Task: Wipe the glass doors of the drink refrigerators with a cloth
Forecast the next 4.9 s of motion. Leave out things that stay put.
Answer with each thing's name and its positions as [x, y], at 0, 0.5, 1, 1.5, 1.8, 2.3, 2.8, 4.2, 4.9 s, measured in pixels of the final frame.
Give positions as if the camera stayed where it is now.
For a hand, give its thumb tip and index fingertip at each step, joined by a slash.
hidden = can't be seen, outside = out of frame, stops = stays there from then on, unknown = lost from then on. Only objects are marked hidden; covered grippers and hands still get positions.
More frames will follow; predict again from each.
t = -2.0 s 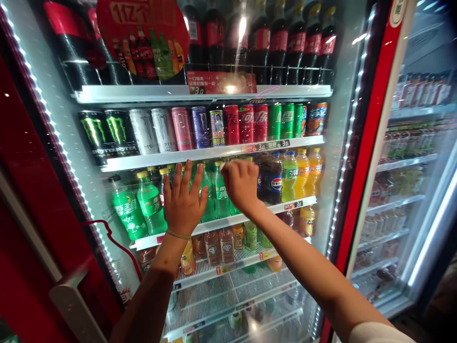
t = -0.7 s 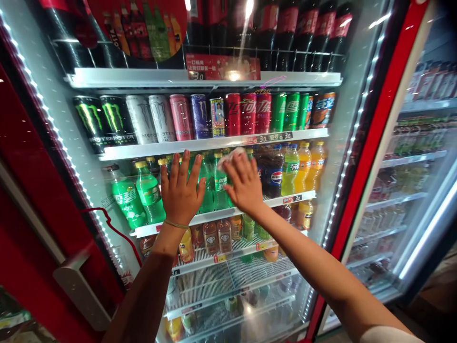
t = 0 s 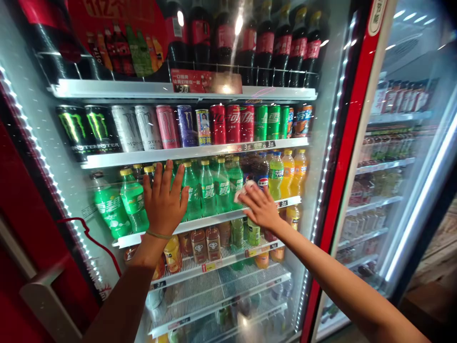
small white cloth: [245, 191] [267, 185] [311, 179] [334, 175] [316, 178] [322, 179] [334, 149] [69, 202] [279, 162]
left hand: [186, 187]/[183, 165] [216, 196]/[223, 176] [259, 194]/[267, 176] [293, 187]/[297, 169] [307, 185]/[311, 168] [294, 193]/[298, 175] [243, 197]/[246, 178] outside [225, 197]/[228, 176]
right hand: [241, 207]/[237, 192] [263, 201]/[263, 185] [301, 191]/[305, 176] [325, 189]/[332, 173] [313, 196]/[316, 178] [316, 197]/[323, 179] [316, 165]/[335, 146] [71, 235]/[51, 207] [266, 183]/[275, 161]

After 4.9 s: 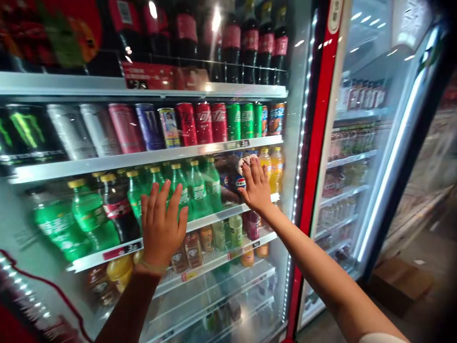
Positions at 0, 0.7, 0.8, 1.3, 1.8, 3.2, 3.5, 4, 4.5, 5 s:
small white cloth: [247, 164] [302, 165] [280, 171] [122, 211] outside outside [27, 233] [75, 189] [103, 170] [273, 133]
left hand: [185, 207]/[181, 185] [228, 206]/[229, 186] [211, 211]/[210, 192] [34, 264]/[13, 239] outside outside outside outside [42, 225]/[9, 195] [211, 187]/[210, 167]
right hand: [236, 187]/[243, 162] [287, 181]/[300, 163] [266, 189]/[278, 170] [112, 246]/[110, 218] outside outside [40, 266]/outside [80, 227]/[52, 198] [113, 206]/[92, 172] [264, 156]/[271, 132]

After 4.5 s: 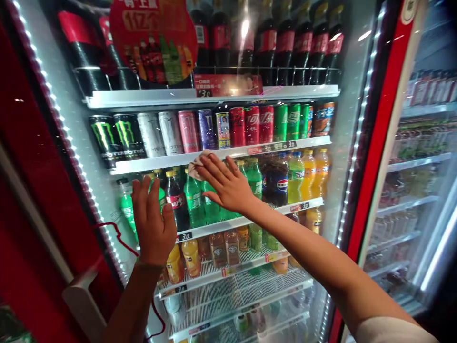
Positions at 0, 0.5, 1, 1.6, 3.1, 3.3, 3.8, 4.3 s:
small white cloth: [199, 165] [342, 133] [377, 150] [206, 194] [203, 226] [186, 224] [196, 222] [210, 204]
left hand: [168, 205]/[157, 179] [278, 185]/[284, 165] [283, 189]/[289, 170] [140, 238]/[130, 216] [139, 256]/[135, 233] [146, 246]/[141, 224] [170, 230]/[164, 211] [192, 217]/[186, 197]
right hand: [202, 195]/[195, 166] [329, 156]/[341, 132] [361, 167]/[373, 147] [202, 225]/[201, 198] [196, 231]/[198, 227] [186, 241]/[181, 237] [206, 237]/[187, 233] [222, 216]/[203, 209]

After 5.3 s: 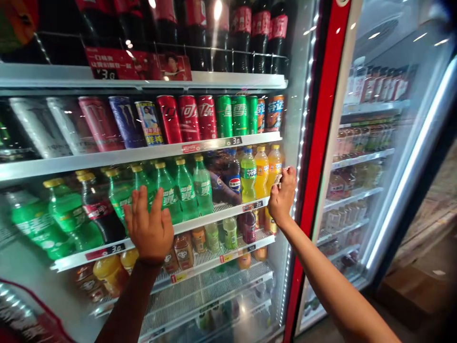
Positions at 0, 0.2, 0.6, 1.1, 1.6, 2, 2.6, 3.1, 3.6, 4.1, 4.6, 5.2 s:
small white cloth: [283, 176] [232, 176] outside outside outside [42, 212] [149, 196] [81, 189] [277, 143] [232, 153] hidden hidden
left hand: [166, 210]/[162, 190] [144, 220]/[141, 200] outside outside outside outside [4, 270]/outside [32, 250]/outside [170, 208]/[162, 189] [165, 211]/[158, 192] outside outside
right hand: [274, 187]/[284, 169] [223, 191]/[228, 171] [7, 224]/outside outside outside [54, 234]/[19, 209] [149, 208]/[146, 183] [96, 213]/[59, 190] [270, 156]/[279, 132] [224, 168]/[231, 143] outside outside

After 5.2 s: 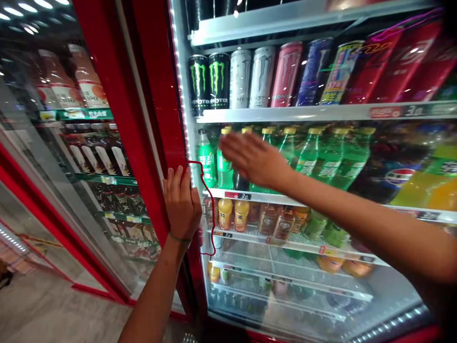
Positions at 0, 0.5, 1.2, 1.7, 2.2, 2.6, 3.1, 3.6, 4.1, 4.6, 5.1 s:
small white cloth: hidden [295, 185] outside outside outside outside outside [446, 247] outside outside outside
left hand: [194, 188]/[190, 168] [267, 188]/[270, 166] [399, 193]/[441, 167] outside outside [425, 254]/[425, 238] [396, 249]/[395, 230] [389, 245]/[375, 226] [390, 247]/[371, 226] [397, 248]/[371, 227] [405, 250]/[377, 227]
right hand: [237, 168]/[220, 149] [308, 204]/[290, 191] outside outside outside outside outside [444, 261]/[452, 248] outside outside outside

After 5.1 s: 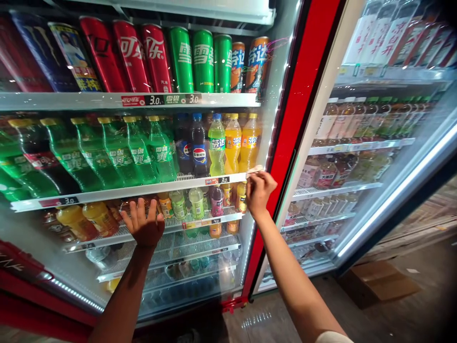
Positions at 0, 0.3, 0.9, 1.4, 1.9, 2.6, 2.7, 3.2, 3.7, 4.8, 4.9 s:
small white cloth: [255, 173] [215, 188] [252, 174] [247, 192] [218, 187] [174, 205] [181, 188] [153, 175] [77, 182] [207, 179] [187, 194]
left hand: [160, 214]/[153, 201] [159, 214]/[153, 201] [159, 213]/[154, 202] [158, 215]/[153, 202] [156, 214]/[152, 202] [151, 216]/[150, 203] [150, 215]/[149, 202] [87, 214]/[77, 198] [22, 223]/[5, 206] [144, 205]/[131, 192] [145, 206]/[134, 194]
right hand: [248, 185]/[247, 179] [218, 194]/[215, 191] [245, 182]/[246, 173] [243, 190]/[243, 182] [218, 190]/[218, 183] [172, 209]/[170, 205] [176, 198]/[174, 190] [143, 198]/[141, 181] [79, 206]/[58, 190] [199, 194]/[198, 180] [188, 206]/[177, 197]

